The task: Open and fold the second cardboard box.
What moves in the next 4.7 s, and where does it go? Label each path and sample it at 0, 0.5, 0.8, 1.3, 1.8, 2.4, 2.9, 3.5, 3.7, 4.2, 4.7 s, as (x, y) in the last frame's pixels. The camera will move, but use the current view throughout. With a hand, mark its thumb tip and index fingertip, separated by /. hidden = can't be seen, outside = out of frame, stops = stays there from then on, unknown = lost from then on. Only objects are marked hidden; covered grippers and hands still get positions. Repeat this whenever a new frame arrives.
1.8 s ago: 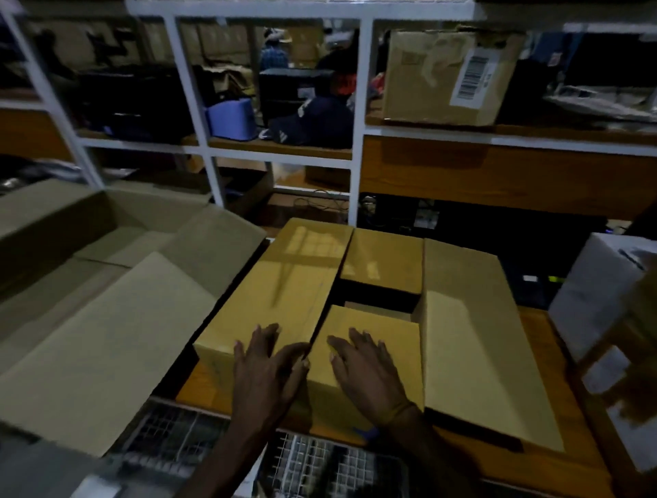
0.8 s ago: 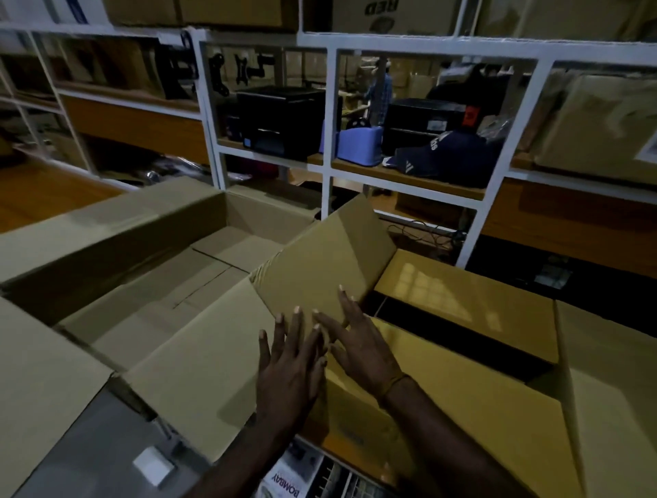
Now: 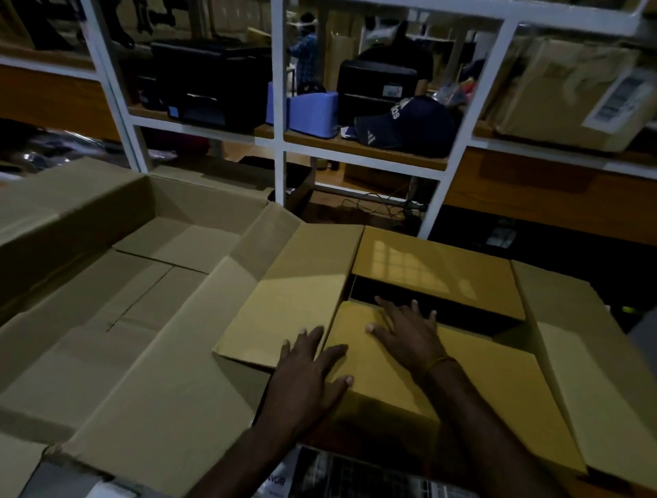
shallow tan cardboard box: (426, 344) (421, 335) (447, 370) (473, 445) (460, 411) (476, 420) outside (480, 420) (473, 414) (466, 373) (451, 365)
left hand: (348, 376)/(342, 345) (383, 356)/(392, 285) (412, 333)/(419, 289) outside outside/(416, 457) outside/(444, 485) outside (471, 462)/(458, 393) (465, 412)/(463, 350) (446, 307)/(460, 258) (417, 294)/(430, 259)
right hand: (371, 325)/(379, 297) (417, 313)/(419, 276) (462, 328)/(463, 315) outside outside/(469, 435) outside outside (489, 445)/(502, 396) (478, 404)/(499, 356) (496, 310)/(518, 267) (514, 317)/(516, 281)

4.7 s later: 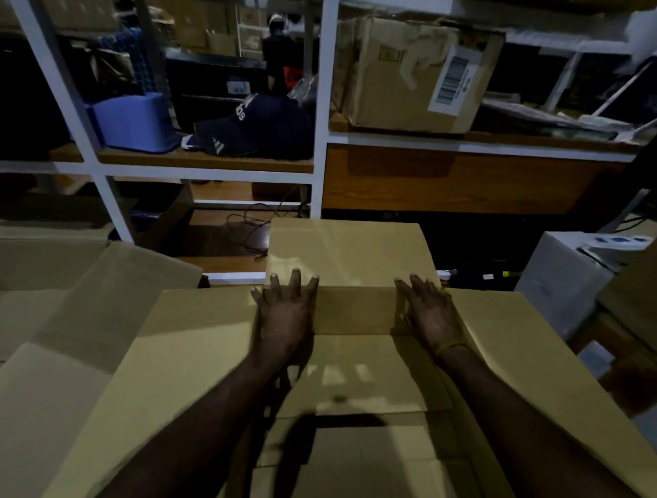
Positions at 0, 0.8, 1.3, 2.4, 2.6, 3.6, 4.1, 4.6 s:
shallow tan cardboard box: (354, 390) (360, 405) (367, 457) outside outside hidden hidden hidden
left hand: (305, 318)/(311, 275) (310, 341)/(306, 287) (301, 412)/(284, 354) outside outside unknown
right hand: (406, 316)/(401, 278) (428, 339)/(418, 294) (477, 448)/(482, 381) outside outside unknown

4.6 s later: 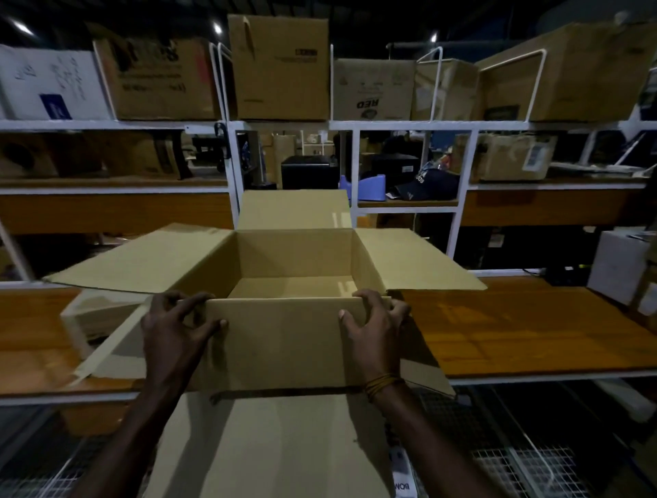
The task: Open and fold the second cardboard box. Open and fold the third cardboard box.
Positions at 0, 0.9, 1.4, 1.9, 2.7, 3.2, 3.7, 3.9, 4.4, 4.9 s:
shallow tan cardboard box: (293, 293) (289, 291) (293, 305) (289, 319) (444, 295) stops
left hand: (221, 323)/(208, 296) (225, 317)/(214, 293) (242, 337)/(230, 316) (283, 381)/(277, 345) (344, 371)/(337, 350) (441, 375)/(441, 342) (645, 395)/(654, 352) outside outside outside
right hand: (342, 309)/(355, 293) (337, 303)/(347, 289) (337, 332)/(346, 311) (329, 362)/(338, 340) (352, 377)/(354, 354) (461, 370)/(466, 341) outside outside outside outside

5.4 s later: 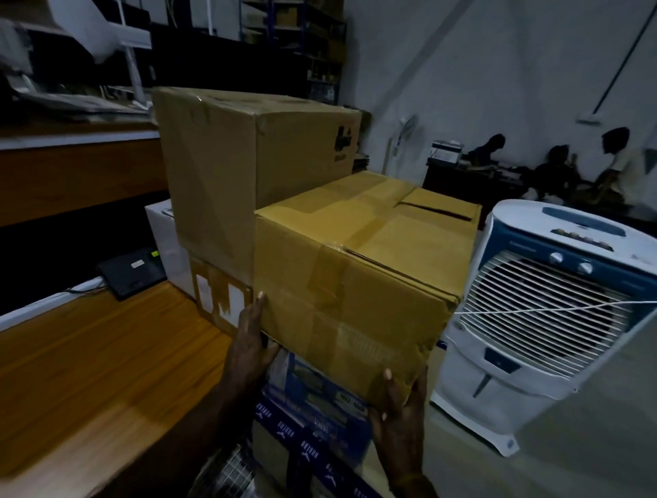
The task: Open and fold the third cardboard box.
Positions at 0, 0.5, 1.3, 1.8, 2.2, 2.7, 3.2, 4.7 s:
yellow taped cardboard box: (364, 282) (401, 280) (490, 250) (493, 334) outside hidden hidden outside
left hand: (286, 339)/(258, 291) (306, 340)/(290, 293) (362, 345)/(316, 270) unknown
right hand: (370, 404)/(392, 360) (417, 395)/(452, 354) (553, 375)/outside unknown

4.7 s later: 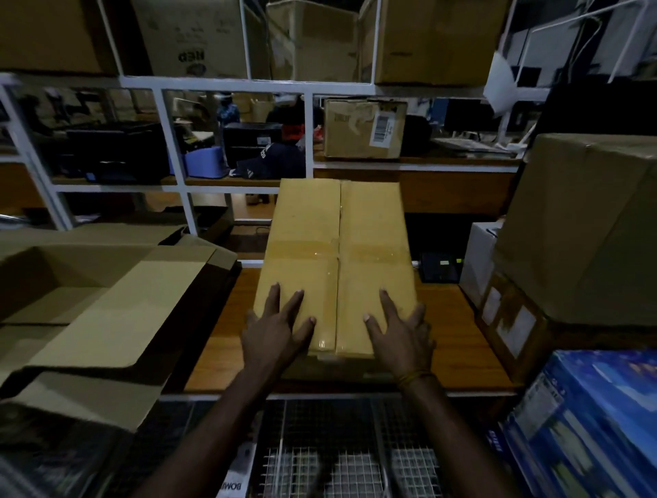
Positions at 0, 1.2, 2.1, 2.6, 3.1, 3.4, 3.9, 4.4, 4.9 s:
yellow taped cardboard box: (337, 277) (319, 304) (346, 299) (337, 296) (355, 290) (356, 289) (346, 287) (324, 294) (321, 292)
left hand: (314, 318)/(295, 289) (358, 280)/(355, 248) (413, 304)/(430, 304) (413, 301)/(426, 296) (372, 320)/(376, 307) (335, 315)/(327, 303) (270, 291)/(260, 255) (239, 311)/(240, 304) (271, 303)/(267, 278)
right hand: (369, 314)/(387, 287) (387, 290)/(399, 264) (417, 313)/(434, 310) (417, 312)/(418, 317) (390, 305)/(384, 304) (347, 303)/(343, 289) (273, 307)/(273, 257) (242, 307)/(236, 295) (277, 289)/(289, 273)

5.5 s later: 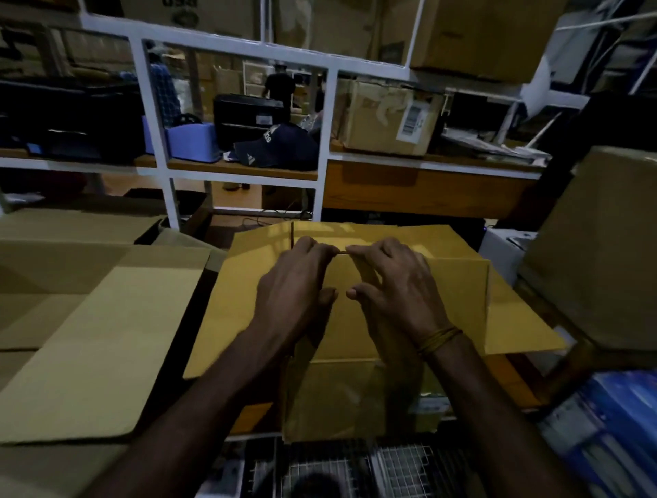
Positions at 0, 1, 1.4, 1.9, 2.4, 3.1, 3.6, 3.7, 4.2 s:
yellow taped cardboard box: (364, 318) (393, 350) (384, 342) (365, 364) (368, 357) (364, 298) (361, 297) (361, 299) (361, 316)
left hand: (338, 289)/(337, 243) (359, 427)/(362, 357) (352, 397)/(352, 373) (369, 389)/(356, 377) (349, 347)/(347, 300) (333, 252)/(334, 213) (320, 255)/(326, 221) (318, 257)/(326, 222) (314, 266)/(319, 233)
right hand: (353, 286)/(354, 247) (404, 413)/(391, 354) (396, 386)/(395, 369) (375, 372)/(372, 382) (378, 334)/(382, 295) (393, 255)/(398, 222) (392, 263)/(393, 227) (392, 265)/(394, 226) (394, 269)/(395, 236)

